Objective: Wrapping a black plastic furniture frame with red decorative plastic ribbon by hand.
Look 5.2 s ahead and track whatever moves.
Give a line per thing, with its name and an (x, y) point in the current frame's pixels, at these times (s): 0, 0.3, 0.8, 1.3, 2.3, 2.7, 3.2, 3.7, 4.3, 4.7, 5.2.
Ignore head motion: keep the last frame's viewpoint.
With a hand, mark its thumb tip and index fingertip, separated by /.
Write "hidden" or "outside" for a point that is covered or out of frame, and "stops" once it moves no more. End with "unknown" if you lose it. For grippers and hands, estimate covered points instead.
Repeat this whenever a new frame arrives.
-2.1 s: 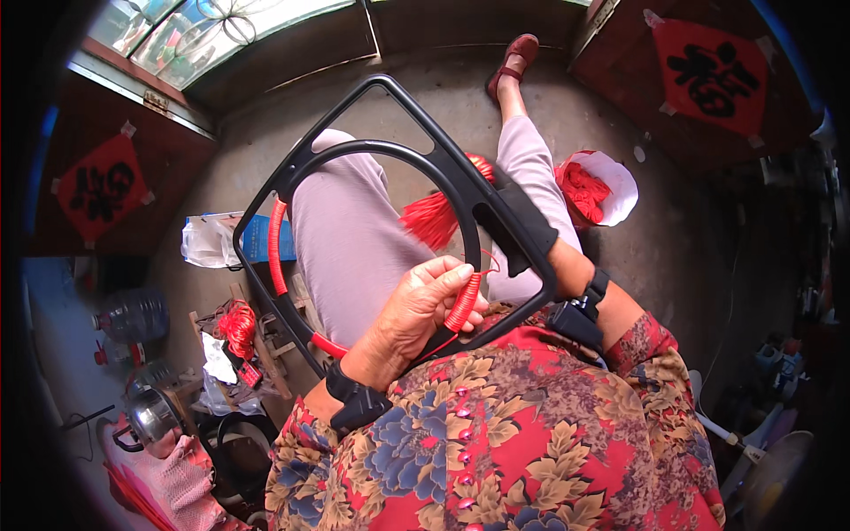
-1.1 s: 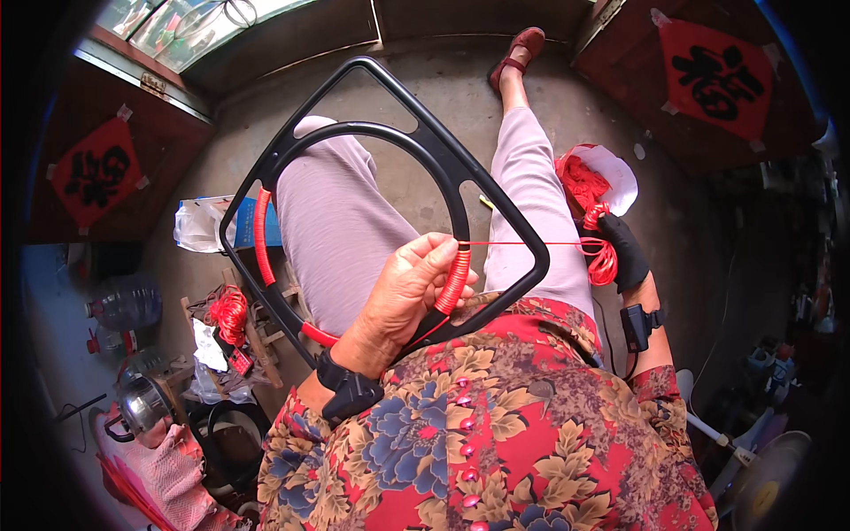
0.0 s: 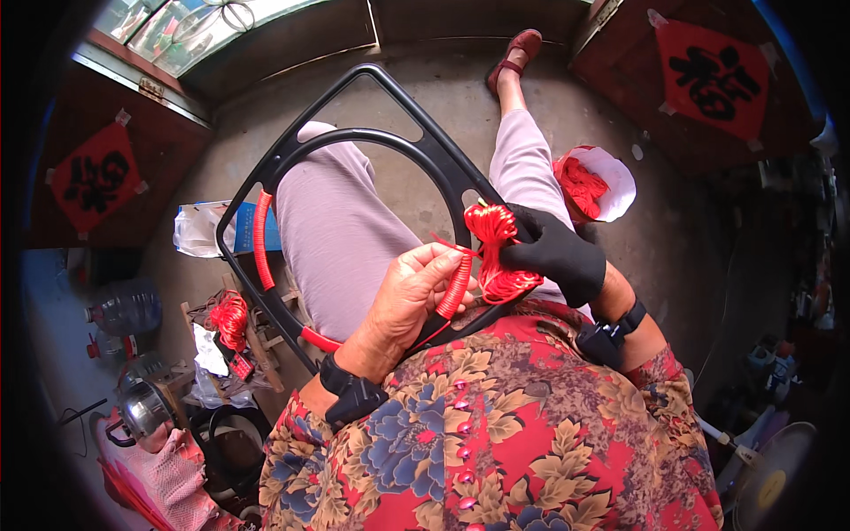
black plastic furniture frame: (436, 151) (442, 151) (433, 146) (447, 148) (428, 146) (436, 148) (448, 152) (434, 148) (430, 149) (457, 153) (437, 150)
bundle of red plastic ribbon: (497, 250) (503, 253) (580, 249) (539, 181) (582, 250) (522, 186) (504, 235) (542, 271) (633, 211) (426, 208) (466, 226)
right hand: (503, 251)/(481, 220) (522, 206)/(485, 217) (600, 228)/(566, 225) (549, 169)/(543, 161) (583, 223)/(568, 226) (525, 189)/(525, 175) (491, 180)/(430, 180) (550, 256)/(524, 250) (619, 193)/(604, 182) (478, 182)/(467, 160) (481, 221)/(451, 195)

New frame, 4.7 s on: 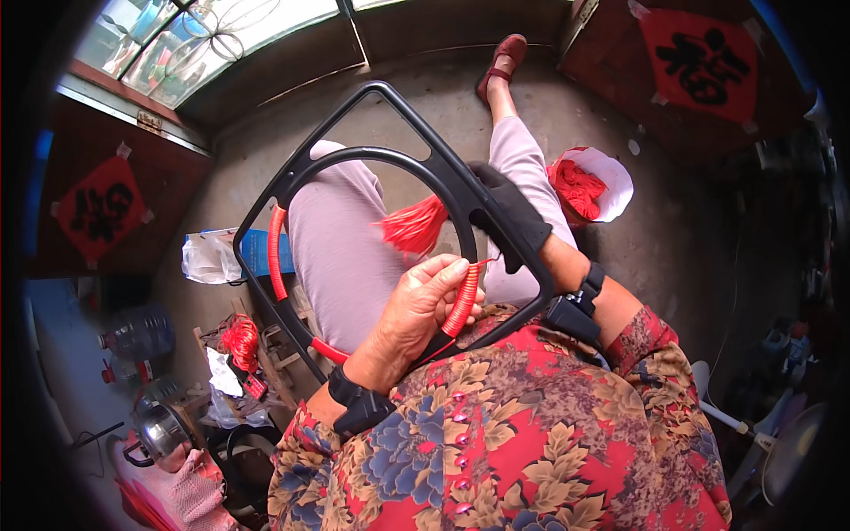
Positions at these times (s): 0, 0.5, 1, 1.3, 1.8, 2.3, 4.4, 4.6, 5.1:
black plastic furniture frame: (444, 167) (423, 166) (421, 166) (420, 167) (421, 164) (443, 168) (444, 165) (431, 165) (419, 164)
bundle of red plastic ribbon: (418, 223) (456, 238) (512, 282) (606, 227) (592, 229) (449, 256) (491, 248) (496, 268) (623, 242)
left hand: (459, 263)/(469, 269) (454, 267)/(464, 264) (446, 255)/(455, 266) (445, 256)/(454, 267) (446, 251)/(452, 255) (456, 264)/(470, 262) (457, 258)/(472, 258) (448, 251)/(458, 259) (443, 246)/(454, 256)
right hand: (467, 193)/(455, 173) (469, 233)/(440, 209) (532, 244)/(502, 253) (627, 208)/(610, 202) (603, 206)/(594, 197) (451, 218)/(434, 194) (476, 211)/(431, 203) (502, 263)/(485, 242) (631, 211)/(609, 208)

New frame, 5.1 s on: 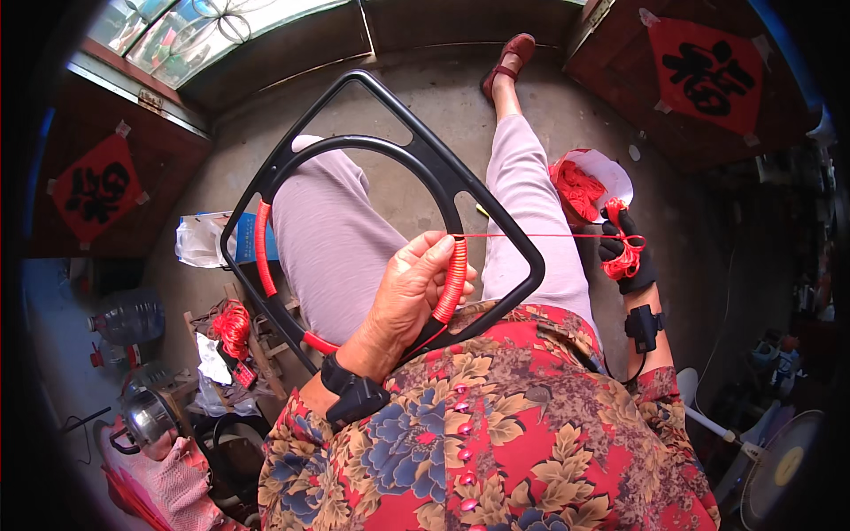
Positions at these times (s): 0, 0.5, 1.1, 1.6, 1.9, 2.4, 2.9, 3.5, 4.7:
black plastic furniture frame: (424, 153) (433, 156) (444, 154) (428, 150) (434, 154) (443, 164) (442, 158) (445, 164) (437, 172)
bundle of red plastic ribbon: (620, 244) (492, 161) (493, 225) (534, 275) (588, 243) (586, 239) (587, 242) (593, 243) (477, 274)
left hand: (443, 236)/(454, 247) (445, 243)/(451, 247) (454, 252)/(469, 247) (448, 239)/(457, 251) (450, 237)/(462, 250) (457, 251)/(479, 262) (476, 279)/(482, 267) (463, 252)/(478, 265) (446, 252)/(453, 257)
right hand: (630, 214)/(609, 210) (494, 159)/(492, 151) (472, 180)/(420, 190) (533, 259)/(519, 250) (585, 236)/(592, 222) (581, 238)/(588, 229) (587, 244)/(591, 232) (600, 215)/(596, 213) (465, 261)/(459, 245)

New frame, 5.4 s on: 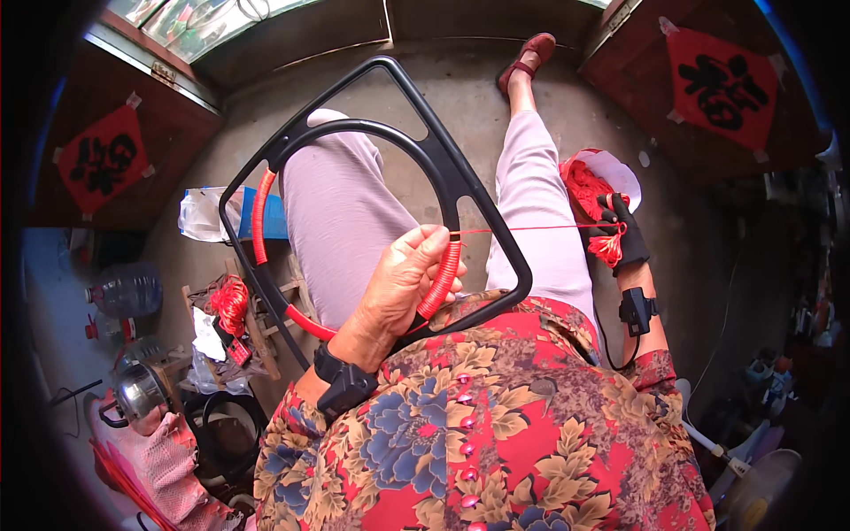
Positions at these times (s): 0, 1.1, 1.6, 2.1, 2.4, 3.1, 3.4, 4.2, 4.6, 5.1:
bundle of red plastic ribbon: (608, 236) (482, 253) (492, 261) (593, 237) (598, 234) (486, 251) (486, 258) (491, 257) (636, 239) (626, 248)
left hand: (440, 232)/(446, 242) (451, 246)/(461, 243) (458, 241)/(465, 249) (448, 240)/(454, 247) (450, 231)/(454, 235) (450, 247)/(462, 245) (450, 239)/(458, 247) (451, 239)/(457, 250) (451, 235)/(456, 240) (450, 234)/(458, 237)
right hand: (616, 195)/(598, 196) (478, 244)/(463, 226) (487, 261)/(472, 244) (605, 209)/(586, 217) (608, 208)/(599, 205) (469, 181)/(428, 173) (485, 265)/(470, 231) (510, 246)/(490, 227) (653, 219)/(643, 213) (641, 219)/(627, 219)

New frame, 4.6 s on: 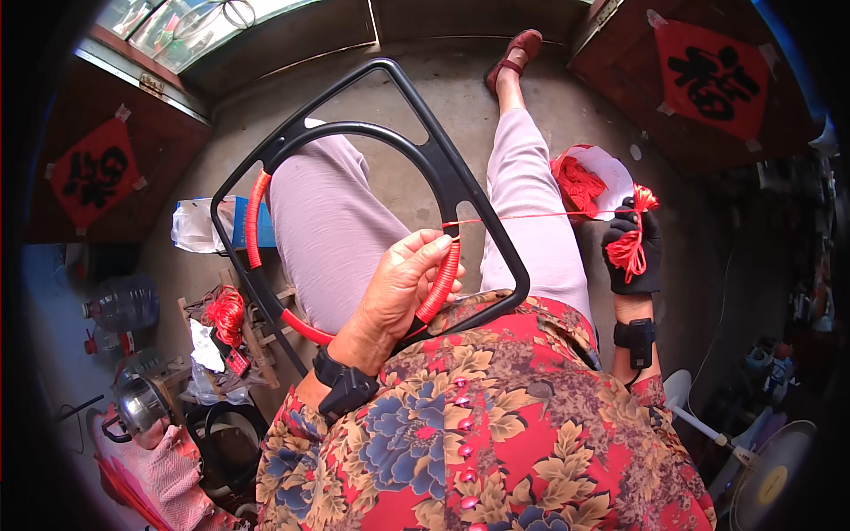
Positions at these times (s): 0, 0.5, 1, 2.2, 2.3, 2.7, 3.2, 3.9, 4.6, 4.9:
black plastic furniture frame: (438, 153) (441, 150) (460, 158) (435, 153) (435, 154) (446, 155) (451, 158) (447, 154) (443, 150) (463, 158)
bundle of red plastic ribbon: (631, 235) (622, 245) (429, 199) (590, 239) (607, 242) (537, 176) (480, 240) (488, 268) (565, 214) (411, 197)
left hand: (443, 237)/(449, 242) (442, 236)/(451, 239) (457, 242)/(473, 250) (440, 233)/(450, 243) (439, 231)/(449, 242) (446, 234)/(452, 243) (441, 246)/(457, 241) (447, 232)/(454, 246) (440, 230)/(446, 235) (456, 240)/(467, 247)
right hand: (647, 215)/(637, 208) (635, 215)/(621, 215) (473, 180)/(467, 162) (608, 210)/(588, 212) (617, 214)/(600, 215) (538, 174)/(539, 157) (483, 172)/(428, 174) (510, 244)/(484, 236) (569, 191)/(566, 182) (461, 180)/(455, 158)

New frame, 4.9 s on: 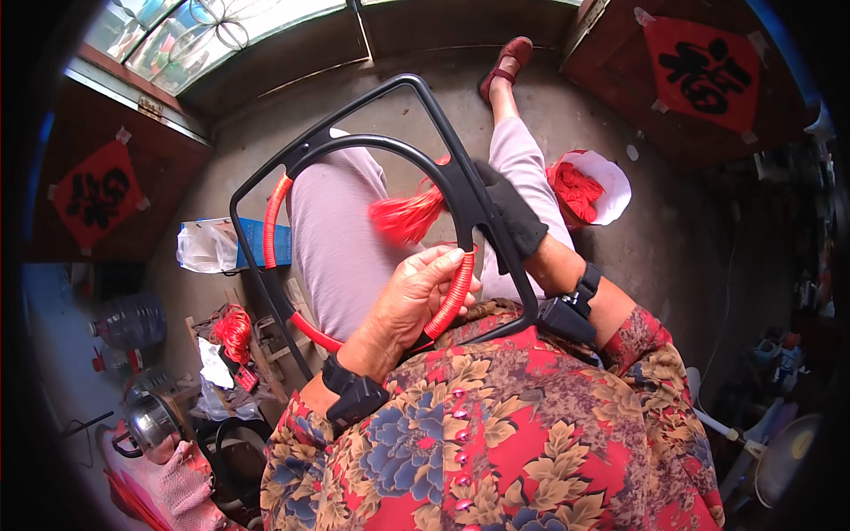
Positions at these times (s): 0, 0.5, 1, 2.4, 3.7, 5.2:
black plastic furniture frame: (457, 171) (435, 169) (451, 172) (458, 178) (459, 178) (443, 170)
bundle of red plastic ribbon: (409, 212) (470, 255) (590, 258) (470, 251) (407, 212) (607, 217)
left hand: (455, 251)/(465, 258) (439, 244)/(451, 248) (442, 247)/(454, 254) (458, 258)/(465, 250) (449, 251)/(461, 260) (440, 240)/(447, 245)
right hand: (456, 194)/(450, 172) (469, 260)/(456, 245) (585, 222)/(568, 230) (466, 229)/(448, 208) (454, 189)/(444, 175) (627, 194)/(604, 185)

